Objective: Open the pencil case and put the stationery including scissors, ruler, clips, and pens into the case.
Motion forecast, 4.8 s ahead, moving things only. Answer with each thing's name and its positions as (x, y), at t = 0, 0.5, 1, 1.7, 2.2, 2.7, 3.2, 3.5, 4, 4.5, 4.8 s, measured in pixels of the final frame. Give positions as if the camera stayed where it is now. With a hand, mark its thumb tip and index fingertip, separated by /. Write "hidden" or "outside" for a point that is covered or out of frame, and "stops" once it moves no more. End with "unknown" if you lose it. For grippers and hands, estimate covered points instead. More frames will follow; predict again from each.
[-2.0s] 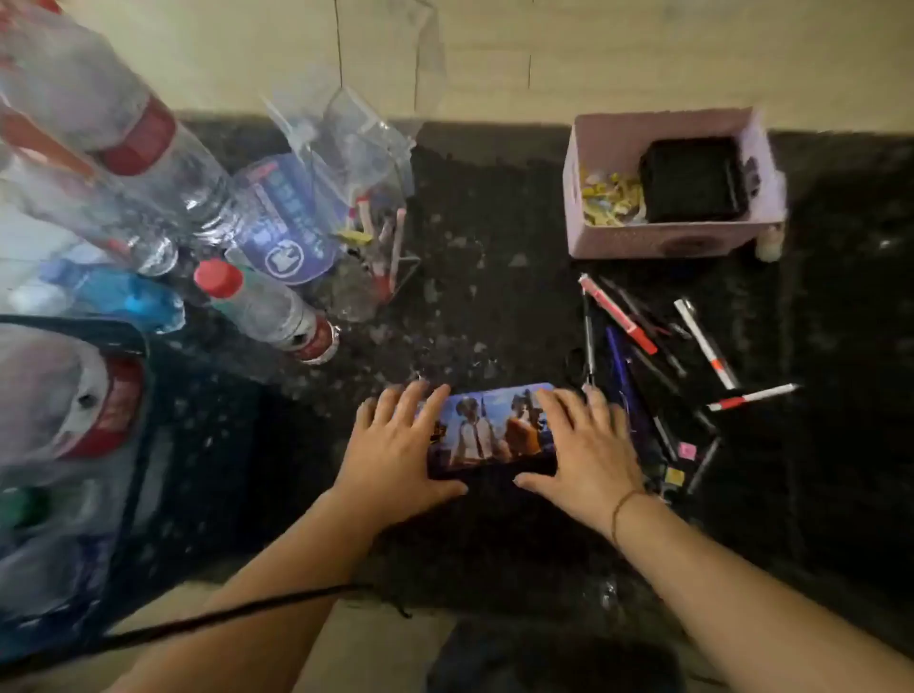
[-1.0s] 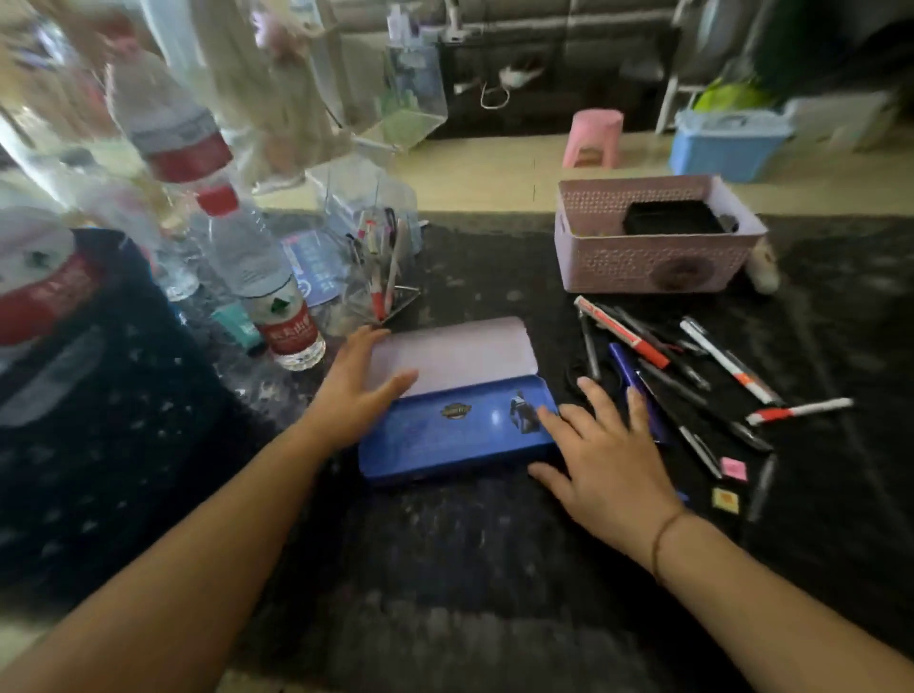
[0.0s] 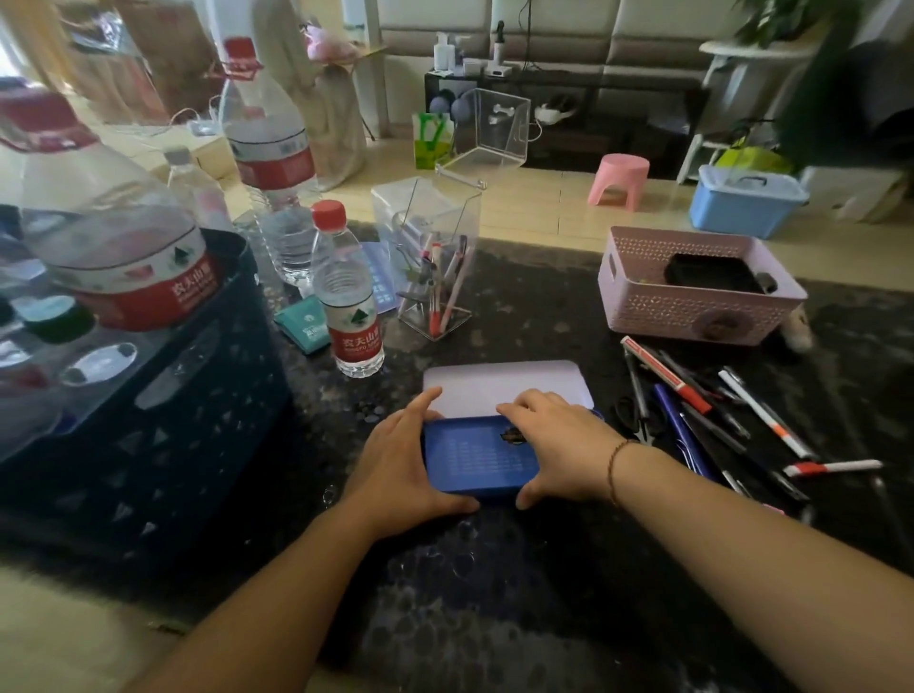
blue inner tray: (493, 454) (503, 448) (736, 408) outside stops
black-handled scissors: (633, 421) (633, 421) (633, 421) (633, 421) (638, 445) (676, 453) (512, 477) (480, 480) (500, 489) stops
blue fountain pen: (678, 430) (678, 430) (678, 430) (678, 430) (678, 430) (678, 430) (678, 430) (678, 430) (675, 423) (523, 451) (515, 448)
left hand: (479, 507)/(439, 386) (481, 506)/(438, 383) (483, 520)/(450, 401) (493, 512)/(464, 404) (487, 513)/(462, 404) (488, 513)/(466, 399) (491, 516)/(478, 423) (488, 517)/(477, 455) (486, 519)/(471, 419) (490, 526)/(483, 422) (489, 522)/(482, 452)
right hand: (509, 503)/(493, 406) (513, 498)/(498, 402) (745, 477)/(757, 375) (822, 500)/(828, 459) (621, 447)/(667, 460) (675, 462)/(701, 491) (557, 466)/(538, 459) (510, 473)/(504, 469) (670, 446)/(692, 447) (544, 466)/(549, 449) (565, 448)/(553, 433)

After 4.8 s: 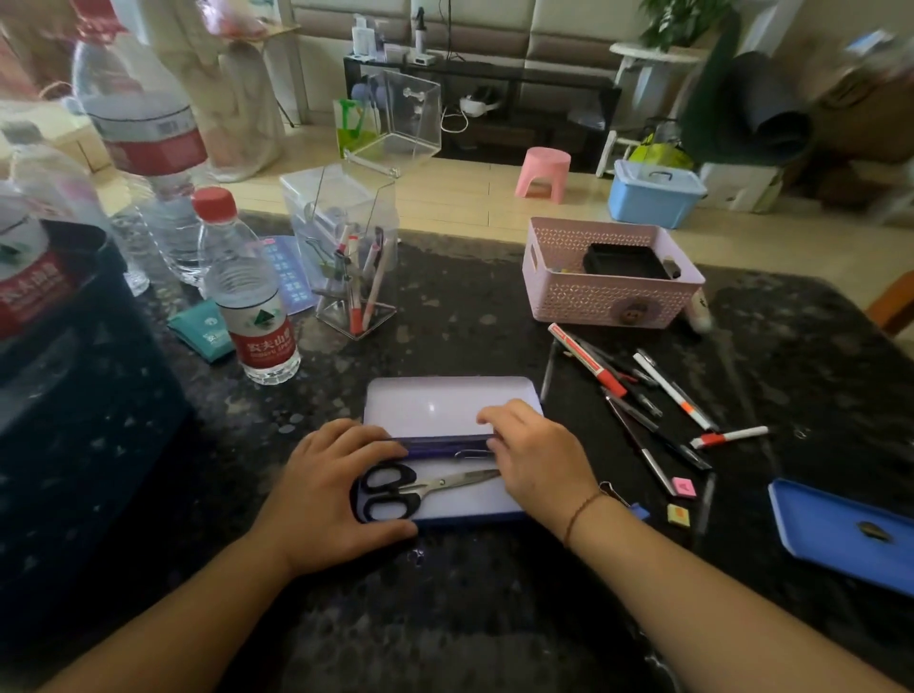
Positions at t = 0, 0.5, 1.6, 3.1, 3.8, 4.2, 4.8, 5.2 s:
blue fountain pen: (440, 447) (446, 446) (450, 477) stops
blue binder clip: (634, 509) (634, 509) (533, 460) (555, 484) stops
thick red and white marker: (587, 360) (587, 360) (587, 360) (587, 360) (587, 360) (581, 348) (480, 545) (487, 548)
left hand: (415, 527)/(407, 454) (417, 525)/(410, 449) (417, 525)/(403, 430) (415, 526)/(417, 484) (413, 571)/(410, 462) (421, 578)/(429, 528) (424, 582)/(424, 507) (422, 585)/(419, 474)
right hand: (491, 442)/(479, 427) (475, 434)/(486, 440) (532, 464)/(531, 451) (628, 446)/(640, 445) (637, 386)/(637, 382) (597, 363)/(605, 364) (533, 525)/(513, 515) (644, 448)/(628, 440)

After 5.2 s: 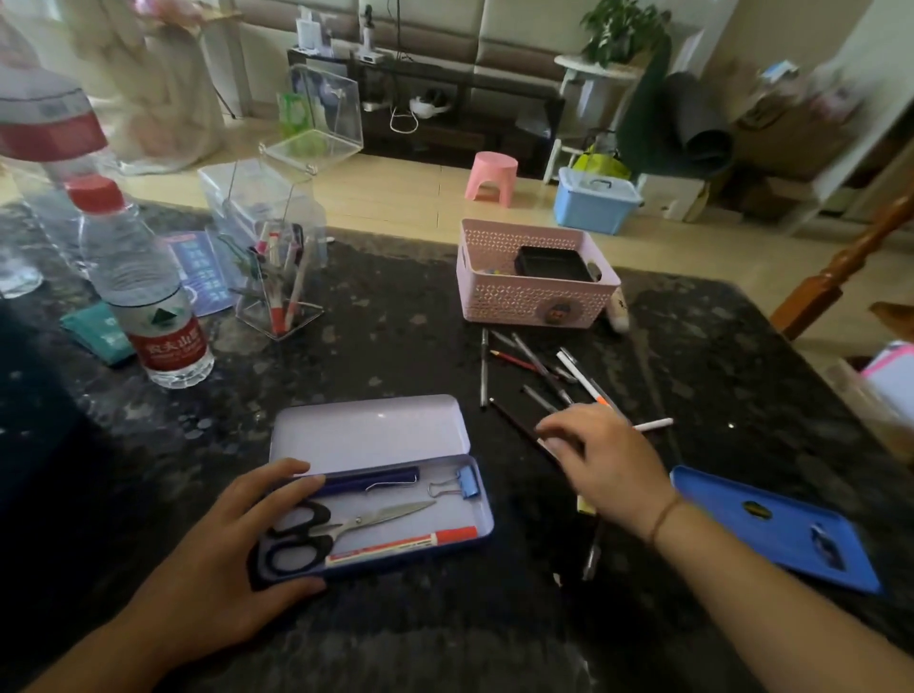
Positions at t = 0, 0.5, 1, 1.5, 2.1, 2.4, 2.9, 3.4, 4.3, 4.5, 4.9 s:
dark pen with silver cap: (521, 427) (516, 426) (390, 532) stops
slim white marker with red cap: (653, 424) (653, 424) (653, 424) (653, 424) (590, 390) (394, 449) (369, 499) stops
left hand: (323, 587)/(325, 474) (323, 582)/(334, 507) (326, 582)/(335, 500) (329, 580)/(337, 502) (326, 576)/(327, 495) (327, 573)/(327, 510) (327, 573)/(330, 508) (326, 574)/(330, 510) (326, 571)/(330, 502) stops
right hand: (552, 441)/(538, 433) (534, 436)/(540, 433) (420, 507)/(418, 495) (535, 483)/(525, 476) (588, 398)/(588, 384) (440, 438)/(445, 431) (411, 507)/(413, 492) (414, 499)/(413, 491) (415, 498)/(419, 484) (414, 494)/(420, 488) (414, 486)/(422, 487)

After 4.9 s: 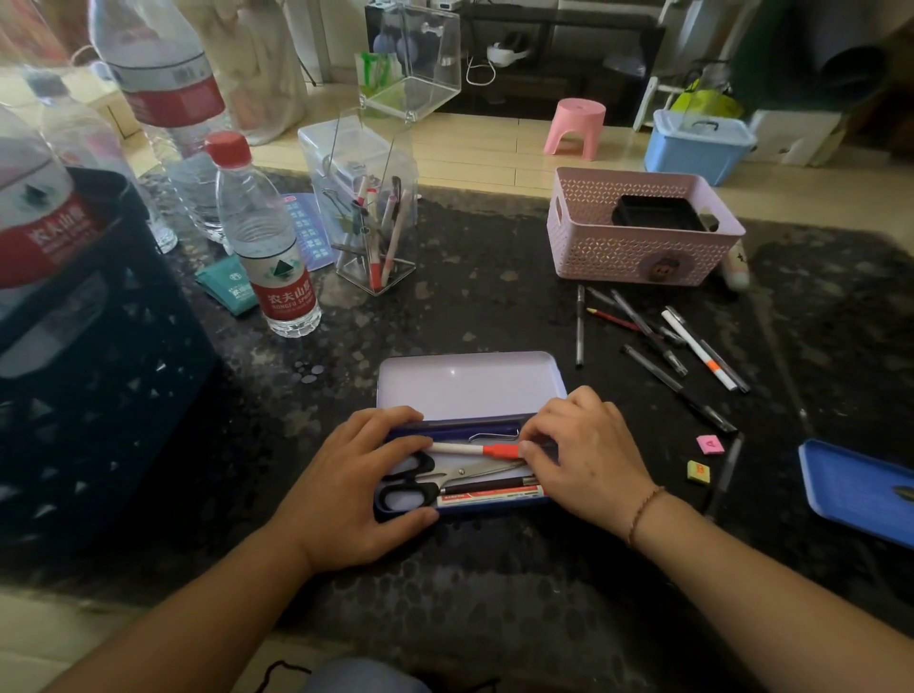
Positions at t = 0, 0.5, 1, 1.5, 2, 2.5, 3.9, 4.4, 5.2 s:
blue inner tray: (861, 492) (861, 492) (861, 492) (861, 492) (861, 492) (861, 492) (861, 492) (718, 479) (470, 457)
small pink eraser: (710, 444) (710, 444) (701, 439) (539, 461) (547, 461) (547, 461) (547, 461) (547, 461) hidden
small yellow eraser: (698, 472) (698, 472) (698, 472) (698, 472) (652, 463) (602, 453) hidden (571, 464) hidden
left hand: (436, 510)/(433, 443) (439, 512)/(438, 433) (429, 510)/(440, 452) (433, 511)/(440, 446) (434, 523)/(450, 465) (433, 517)/(445, 449) (429, 512)/(439, 430) (436, 513)/(447, 440) (438, 528)/(413, 394)
right hand: (516, 439)/(522, 441) (520, 444)/(525, 438) (696, 439)/(686, 429) (519, 460)/(542, 460) (638, 430)/(637, 408) (587, 439)/(596, 438) (554, 453)/(559, 450) unknown

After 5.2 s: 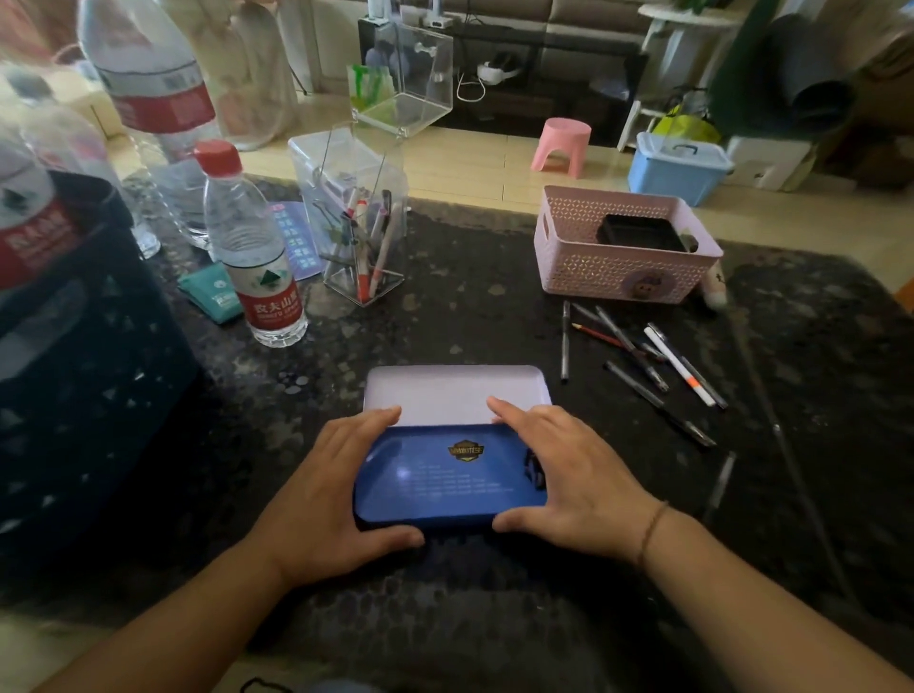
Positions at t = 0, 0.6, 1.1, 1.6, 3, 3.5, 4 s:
black gel pen: (718, 487) (665, 453) (627, 429) (463, 454) (453, 447) stops
black gel pen: (660, 403) (660, 403) (660, 403) (660, 403) (465, 453) (419, 483) (432, 500)
left hand: (422, 544)/(400, 408) (425, 535)/(409, 412) (424, 553)/(404, 408) (427, 536)/(429, 448) (426, 536)/(414, 451) (424, 541)/(396, 409) (428, 537)/(411, 438)
right hand: (485, 526)/(486, 394) (662, 485)/(615, 429) (648, 406)/(657, 383) (491, 453)/(499, 451) (513, 439)/(509, 417) (416, 487)/(390, 450) (481, 491)/(482, 479)

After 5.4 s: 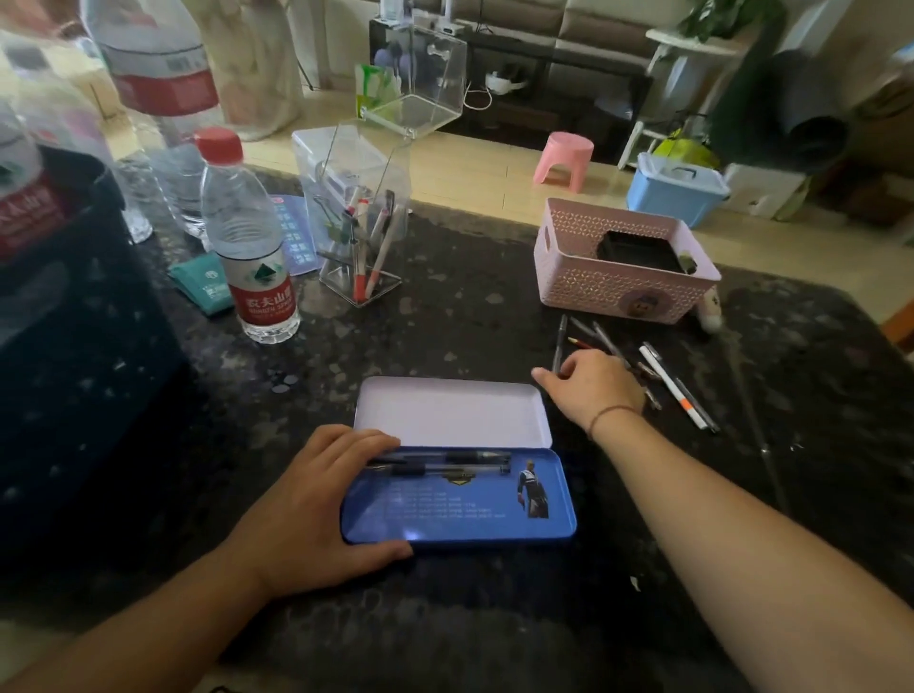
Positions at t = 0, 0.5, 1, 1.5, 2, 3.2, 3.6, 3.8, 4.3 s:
black gel pen: (560, 346) (588, 441) (386, 484) (447, 478) (407, 480) stops
black gel pen: (624, 361) (624, 361) (624, 361) (624, 361) (626, 365) (392, 499) (428, 489) stops
black gel pen: (590, 333) (590, 333) (590, 333) (590, 333) (590, 333) (590, 333) (590, 333) (609, 342) (591, 374)
left hand: (413, 555)/(406, 440) (411, 561)/(402, 423) (409, 558)/(400, 420) (414, 548)/(415, 457) (411, 552)/(407, 452) (413, 551)/(400, 421) stops
right hand: (535, 366)/(558, 382) (621, 371)/(597, 363) (416, 480)/(402, 467) (472, 483)/(477, 478) (641, 397)/(652, 393) (416, 495)/(426, 482) (473, 448)/(477, 438) (641, 363)/(644, 345) (633, 380)/(632, 365)

